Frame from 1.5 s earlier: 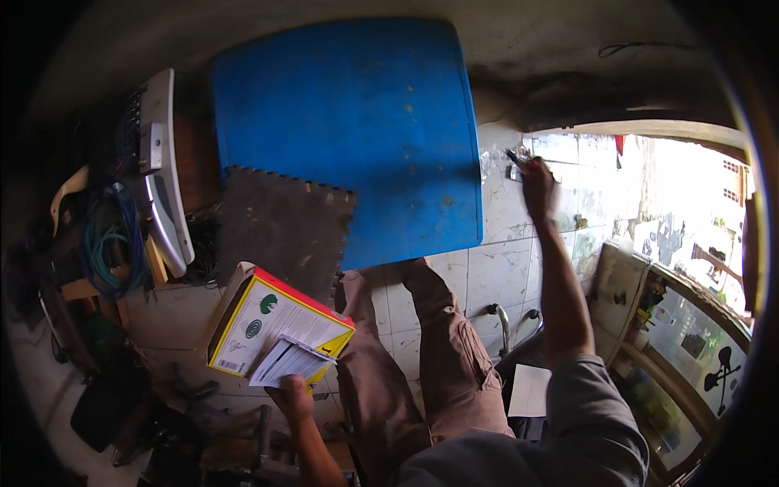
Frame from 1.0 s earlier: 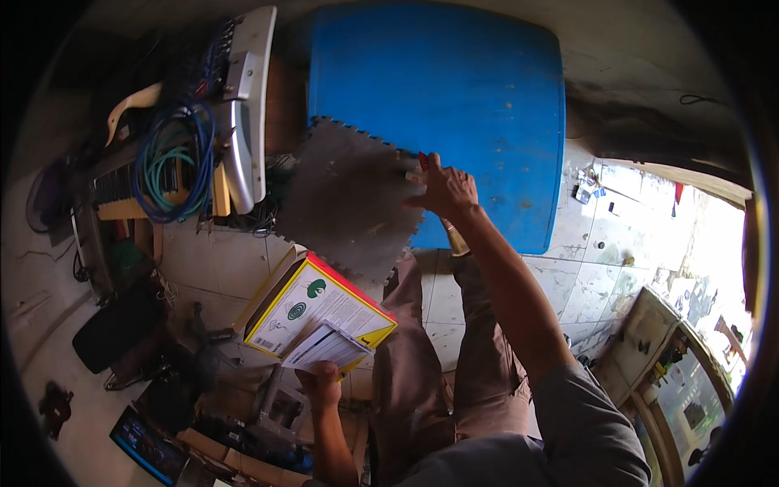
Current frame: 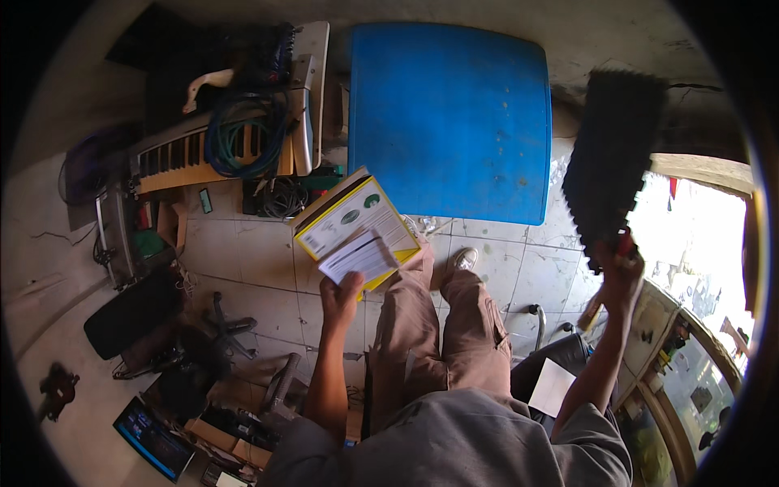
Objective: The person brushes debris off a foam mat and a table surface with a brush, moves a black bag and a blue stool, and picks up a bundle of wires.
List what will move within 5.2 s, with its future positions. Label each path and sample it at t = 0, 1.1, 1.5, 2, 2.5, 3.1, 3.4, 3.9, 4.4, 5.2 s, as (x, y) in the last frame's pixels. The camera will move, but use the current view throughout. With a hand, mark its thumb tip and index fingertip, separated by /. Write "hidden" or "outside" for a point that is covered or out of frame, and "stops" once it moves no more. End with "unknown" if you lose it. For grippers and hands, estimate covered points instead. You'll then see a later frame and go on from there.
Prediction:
gray foam puzzle mat: (612, 158) (532, 359) (515, 399) (512, 451) (536, 446) (532, 434) stops
yellow box with paper leaflets: (357, 231) (431, 174) (544, 312) (557, 422) (572, 422) (585, 393) (572, 389) stops
wooden paintbrush with red tip: (605, 290) (523, 405) (457, 443) (455, 480) (502, 468) (505, 470) (525, 465) (555, 425) (548, 423) (552, 414)
white marker with black cap: hidden (554, 365) (486, 439) hidden hidden (510, 476) (524, 474) (554, 441) (540, 441) (547, 436)
left hand: (356, 276)/(356, 265) (412, 197)/(411, 193) (510, 297)/(503, 291) (546, 407)/(541, 402) (570, 411)/(562, 407) (579, 390)/(571, 381) (567, 384)/(561, 371) (575, 369)/(576, 359) (566, 339)/(564, 338) (569, 332)/(563, 325)
right hand: (593, 239)/(599, 234) (528, 385)/(534, 381) (482, 435)/(482, 436) (479, 484)/(484, 481) (523, 474)/(519, 472) (517, 474)/(506, 475) (532, 466)/(526, 466) (560, 434)/(555, 433) (549, 436)/(546, 431) (550, 441)/(551, 429)

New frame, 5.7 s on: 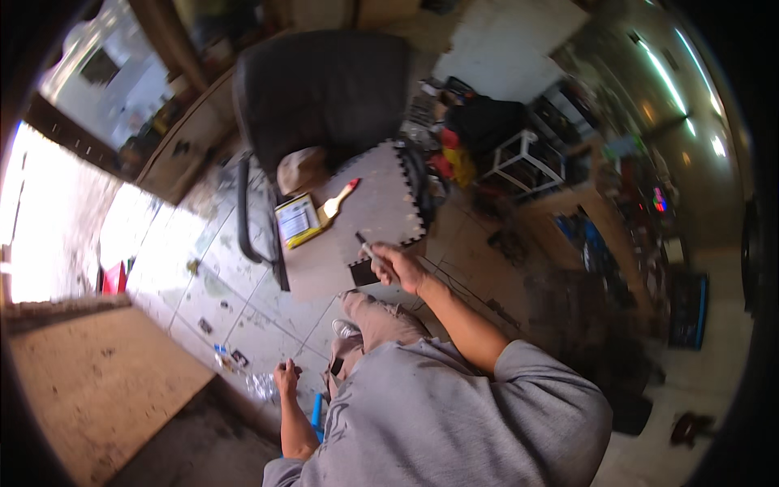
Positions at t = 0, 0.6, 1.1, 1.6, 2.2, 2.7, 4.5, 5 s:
white marker with black cap: (374, 256) (489, 315) (523, 263) (531, 213) (491, 123) (509, 143) hidden hidden
left hand: (291, 358)/(295, 365) (379, 307)/(371, 315) (508, 255)/(503, 261) (510, 214)/(503, 223) (460, 192)/(460, 202) (468, 194)/(466, 205) (458, 202)/(457, 214) (471, 209)/(471, 221)
right hand: (379, 246)/(367, 256) (494, 299)/(485, 301) (520, 264)/(519, 262) (530, 213)/(532, 220) (491, 126)/(494, 131) (511, 143)/(510, 150) unknown

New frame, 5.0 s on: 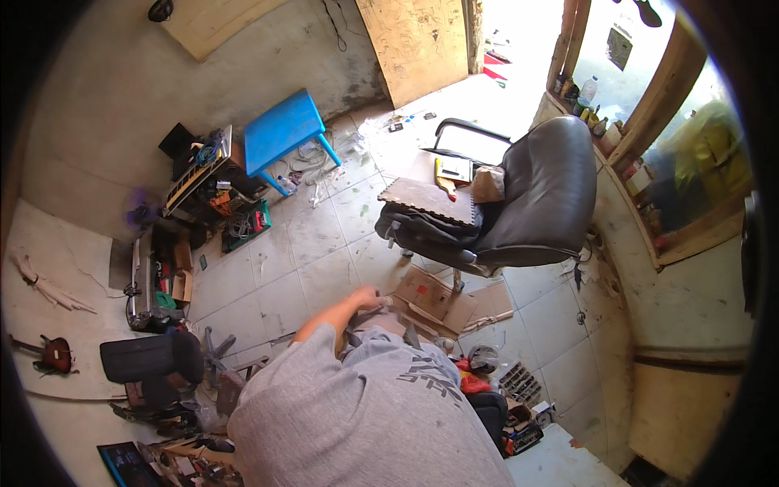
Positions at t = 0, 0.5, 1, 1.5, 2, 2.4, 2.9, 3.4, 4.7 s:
blue plastic table: (284, 130) (284, 130) (284, 130) (284, 130) (284, 130) (284, 130) (287, 140) (303, 173) (256, 182)
left hand: (386, 302)/(377, 301) (369, 294)/(362, 293) (306, 272)/(304, 277) (276, 273)/(278, 280) (268, 207)/(276, 217) (290, 153)/(305, 165) (295, 175)/(304, 180) (316, 231)/(325, 231) (276, 214)/(268, 222)

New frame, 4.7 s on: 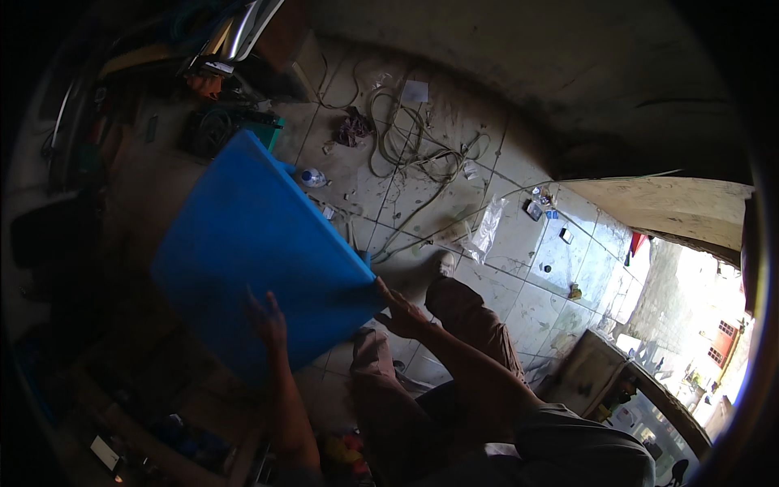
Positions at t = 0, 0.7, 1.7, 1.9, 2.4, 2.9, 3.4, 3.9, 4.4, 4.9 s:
blue plastic table: (256, 262) (300, 187) (291, 201) (291, 203) (292, 213) (287, 218) (276, 208) (233, 224) (230, 226) (257, 209)
small coil of thin wire: hidden (406, 185) (411, 182) (424, 188) (433, 197) (434, 198) (384, 185) (251, 241) (250, 278) (250, 278)
left hand: (269, 294)/(247, 287) (305, 238)/(271, 246) (302, 243)/(269, 247) (301, 243)/(269, 245) (302, 240)/(269, 245) (300, 242)/(267, 246) (308, 236)/(272, 244) (303, 244)/(278, 245) (310, 239)/(282, 240) (307, 238)/(278, 243)
right hand: (377, 317)/(381, 277) (421, 202)/(422, 196) (431, 213)/(425, 196) (442, 223)/(435, 205) (451, 238)/(447, 213) (454, 233)/(447, 213) (412, 225)/(402, 203) (306, 272)/(282, 250) (293, 263)/(277, 253) (409, 194)/(410, 189)

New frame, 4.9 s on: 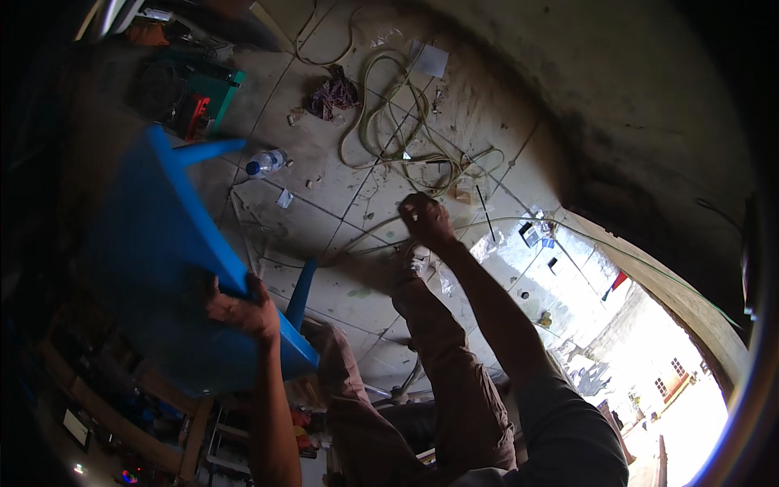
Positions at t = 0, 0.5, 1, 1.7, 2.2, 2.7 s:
blue plastic table: (177, 262) (191, 246) (183, 285) (167, 357) stops
long pale cable bundle: (408, 134) (408, 134) (557, 254) hidden outside outside
left hand: (253, 273)/(216, 278) (251, 273)/(207, 278) (255, 272)/(213, 270) (503, 445)/(504, 423) (464, 449)/(451, 438) unknown
right hand: (401, 217)/(403, 210) (402, 209)/(411, 193) (509, 324)/(513, 324) outside unknown

